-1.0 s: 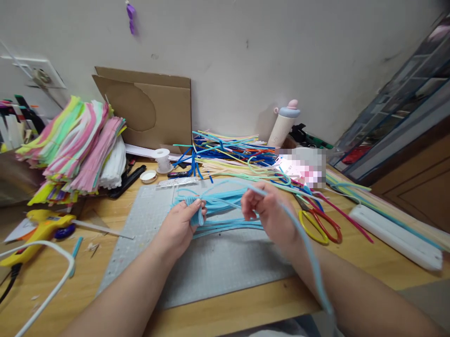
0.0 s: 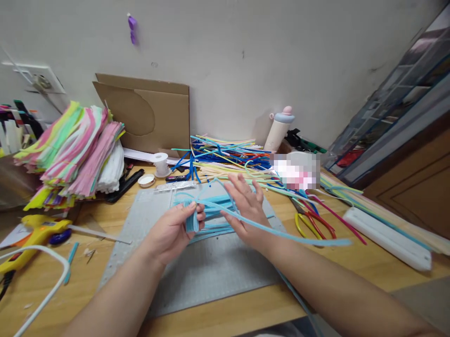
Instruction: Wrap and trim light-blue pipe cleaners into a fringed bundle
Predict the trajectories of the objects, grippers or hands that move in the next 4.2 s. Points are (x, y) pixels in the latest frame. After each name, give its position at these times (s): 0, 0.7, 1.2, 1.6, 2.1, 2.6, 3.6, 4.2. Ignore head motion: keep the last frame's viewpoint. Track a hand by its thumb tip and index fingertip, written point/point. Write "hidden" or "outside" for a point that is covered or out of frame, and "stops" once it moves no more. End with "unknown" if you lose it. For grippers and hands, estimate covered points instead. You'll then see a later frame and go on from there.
light-blue fringed pipe cleaner bundle with long tails: (193, 215) (210, 223) (210, 223) (210, 223) (209, 222) (208, 223) (212, 223) (213, 230)
left hand: (198, 204)/(202, 208) (218, 219)/(219, 218) (218, 221)/(218, 219) (218, 219)/(216, 219) (217, 217)/(214, 215) (216, 216)/(212, 215) (218, 219)/(209, 214) (212, 219)/(213, 216)
right hand: (228, 209)/(225, 188) (223, 224)/(222, 215) (221, 223)/(220, 221) (219, 222)/(220, 222) (218, 221)/(218, 220) (214, 225)/(217, 224) (216, 216)/(216, 217) (210, 230)/(208, 228)

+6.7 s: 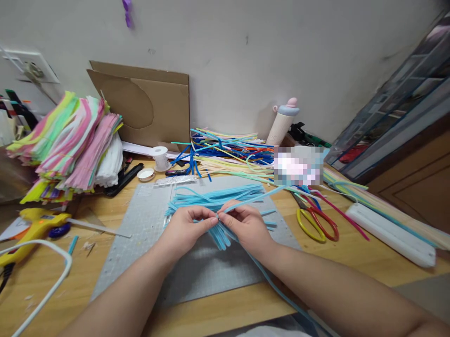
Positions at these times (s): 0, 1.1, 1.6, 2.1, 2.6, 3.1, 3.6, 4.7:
light-blue fringed pipe cleaner bundle with long tails: (219, 230) (209, 222) (206, 221) (207, 225) (207, 225) (206, 221) (206, 221) (203, 230)
left hand: (219, 218)/(218, 222) (211, 209)/(206, 210) (209, 207)/(205, 208) (212, 210)/(207, 210) (211, 208)/(207, 210) (208, 205)/(204, 207) (208, 204)/(204, 207) (207, 204)/(192, 224)
right hand: (220, 214)/(219, 217) (211, 228)/(216, 239) (213, 221)/(215, 237) (210, 225)/(212, 236) (208, 227)/(214, 240) (210, 226)/(215, 242) (210, 225)/(214, 240) (213, 222)/(211, 244)

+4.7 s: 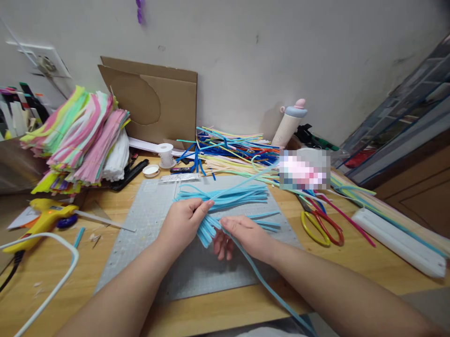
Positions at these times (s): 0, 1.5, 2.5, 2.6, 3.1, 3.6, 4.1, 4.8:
light-blue fringed pipe cleaner bundle with long tails: (207, 227) (215, 208) (201, 207) stops
left hand: (212, 202)/(196, 221) (218, 202)/(215, 209) (215, 203)/(210, 205) (215, 203)/(209, 206) (219, 205)/(214, 209) stops
right hand: (218, 220)/(215, 242) (217, 214)/(211, 222) (213, 226)/(217, 223) (213, 227)/(217, 225) (215, 224)/(216, 227) (218, 225)/(219, 223) stops

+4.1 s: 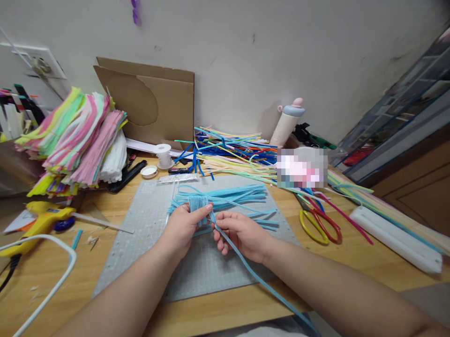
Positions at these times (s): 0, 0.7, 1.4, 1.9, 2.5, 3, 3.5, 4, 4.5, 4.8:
light-blue fringed pipe cleaner bundle with long tails: (200, 209) (201, 209) (197, 208) (197, 209) (200, 209) (191, 205) (196, 207) stops
left hand: (216, 205)/(212, 209) (215, 204)/(211, 210) (209, 200)/(206, 204) (209, 201)/(207, 203) (213, 203)/(209, 206) (204, 197)/(201, 198) (207, 199)/(206, 201) (208, 200)/(208, 203) stops
right hand: (214, 222)/(216, 224) (212, 225)/(217, 222) (211, 228)/(218, 222) (214, 223)/(220, 225) (217, 222)/(224, 233) (213, 222)/(217, 231) (217, 216)/(212, 227) stops

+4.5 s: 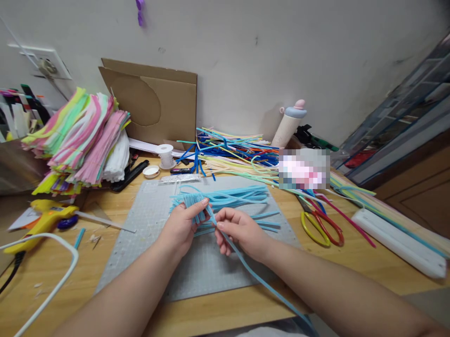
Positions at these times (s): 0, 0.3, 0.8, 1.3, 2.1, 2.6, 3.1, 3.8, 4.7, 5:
light-blue fringed pipe cleaner bundle with long tails: (198, 208) (198, 209) (203, 212) (209, 209) (206, 209) (207, 209) (206, 210) (205, 210) (207, 212) (197, 202)
left hand: (210, 199)/(209, 203) (211, 202)/(211, 206) (215, 205)/(215, 208) (217, 207)/(208, 213) (217, 207)/(211, 212) (219, 209)/(217, 213) (217, 206)/(213, 213) (217, 206)/(212, 213) (219, 212)/(215, 219) (207, 201)/(201, 210)
right hand: (215, 223)/(217, 224) (212, 223)/(216, 225) (213, 219)/(216, 224) (218, 216)/(224, 221) (217, 215)/(216, 223) (215, 221)/(216, 231) (216, 218)/(218, 220) (216, 218)/(220, 222) (216, 221)/(215, 227) (226, 221)/(216, 216)

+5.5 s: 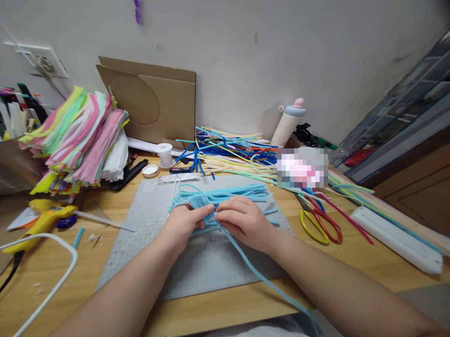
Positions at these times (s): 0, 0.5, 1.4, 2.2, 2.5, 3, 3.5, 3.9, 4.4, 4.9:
left hand: (215, 206)/(206, 217) (215, 206)/(205, 219) (219, 212)/(211, 222) (221, 214)/(221, 211) (217, 206)/(214, 206) (219, 209)/(215, 216) (214, 204)/(211, 208) (215, 203)/(214, 206) (219, 205)/(216, 210) (213, 203)/(212, 205)
right hand: (223, 222)/(216, 221) (221, 224)/(216, 223) (221, 227)/(221, 225) (223, 222)/(222, 221) (224, 223)/(220, 221) (216, 219)/(214, 226) (214, 223)/(215, 224) (219, 218)/(212, 225) (220, 221)/(216, 227) (221, 209)/(220, 212)

